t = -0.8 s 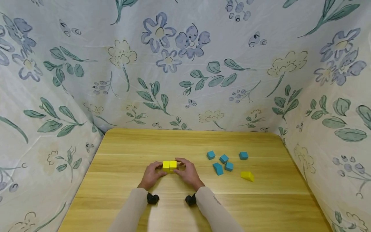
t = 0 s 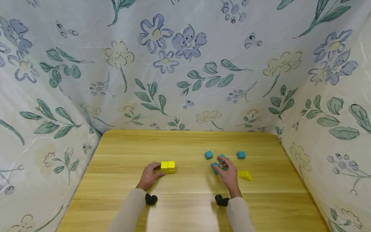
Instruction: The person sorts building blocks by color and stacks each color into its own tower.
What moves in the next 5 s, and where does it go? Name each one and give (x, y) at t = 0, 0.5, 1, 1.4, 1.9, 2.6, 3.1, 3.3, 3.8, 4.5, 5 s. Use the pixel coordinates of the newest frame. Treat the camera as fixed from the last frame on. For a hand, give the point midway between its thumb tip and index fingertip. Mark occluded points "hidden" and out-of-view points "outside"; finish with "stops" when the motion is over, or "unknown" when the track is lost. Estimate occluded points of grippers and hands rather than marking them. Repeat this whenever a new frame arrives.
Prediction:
yellow triangular block: (245, 175) (245, 175) (245, 174) (245, 175) (244, 175) (241, 175) (225, 176) (217, 175) (199, 169) (182, 165) (173, 163)
right hand: (220, 162) (246, 170) (250, 176) (251, 177) (250, 178) (247, 178) (231, 179) (223, 177) (204, 170) (186, 166) (177, 164)

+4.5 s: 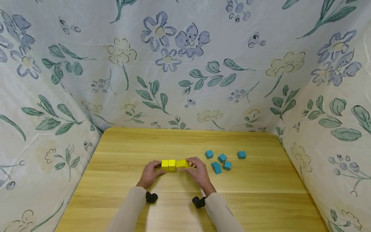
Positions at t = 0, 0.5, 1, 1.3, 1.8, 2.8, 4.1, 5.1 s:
yellow triangular block: (183, 164) (174, 162) (169, 161) stops
left hand: (167, 168) (167, 168) (167, 168) (168, 168) (168, 168) (167, 168) (208, 158) (210, 155)
right hand: (187, 165) (178, 163) (174, 162) (172, 162) (171, 162) (175, 160) (220, 154) (212, 154)

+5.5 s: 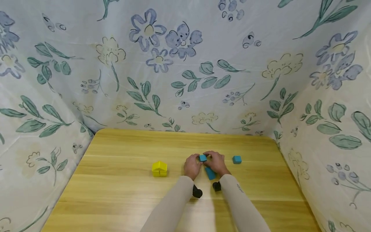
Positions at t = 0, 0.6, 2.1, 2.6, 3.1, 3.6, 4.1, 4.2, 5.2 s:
blue cube block: (203, 158) (202, 159) (181, 182) (178, 185) stops
left hand: (204, 159) (203, 160) (183, 183) (179, 187) stops
right hand: (206, 159) (206, 160) (184, 183) (180, 186) (181, 186) (182, 186) (191, 181) (196, 179) (228, 171)

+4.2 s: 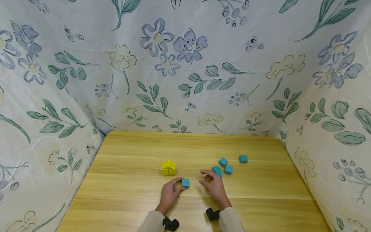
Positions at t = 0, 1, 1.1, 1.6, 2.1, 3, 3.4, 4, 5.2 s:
blue cube block: (228, 169) (228, 169) (228, 170) (229, 170) (228, 170) (229, 170) (227, 171) (216, 174) (195, 184)
right hand: (203, 177) (234, 170) (234, 170) (232, 170) (232, 171) (233, 172) (231, 172) (220, 176) (198, 186)

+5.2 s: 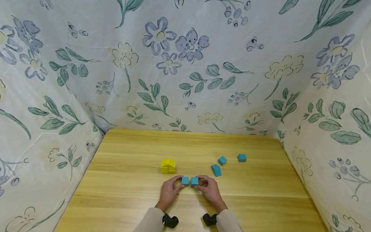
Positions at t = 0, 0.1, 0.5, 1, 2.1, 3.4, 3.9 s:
right hand: (198, 183) (197, 184) (196, 185) (196, 185) (196, 184) (207, 176) (230, 164)

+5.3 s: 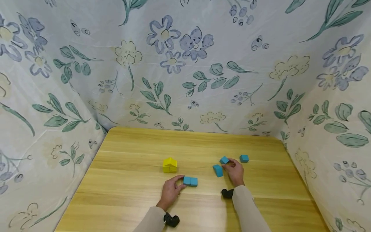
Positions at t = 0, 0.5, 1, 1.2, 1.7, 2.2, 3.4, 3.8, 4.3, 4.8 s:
blue cube block: (224, 160) (225, 161) (225, 161) (225, 161) (225, 159) (217, 162) (191, 176) (190, 177) stops
right hand: (228, 163) (229, 163) (229, 163) (229, 162) (229, 161) (221, 164) (194, 178) (193, 178) stops

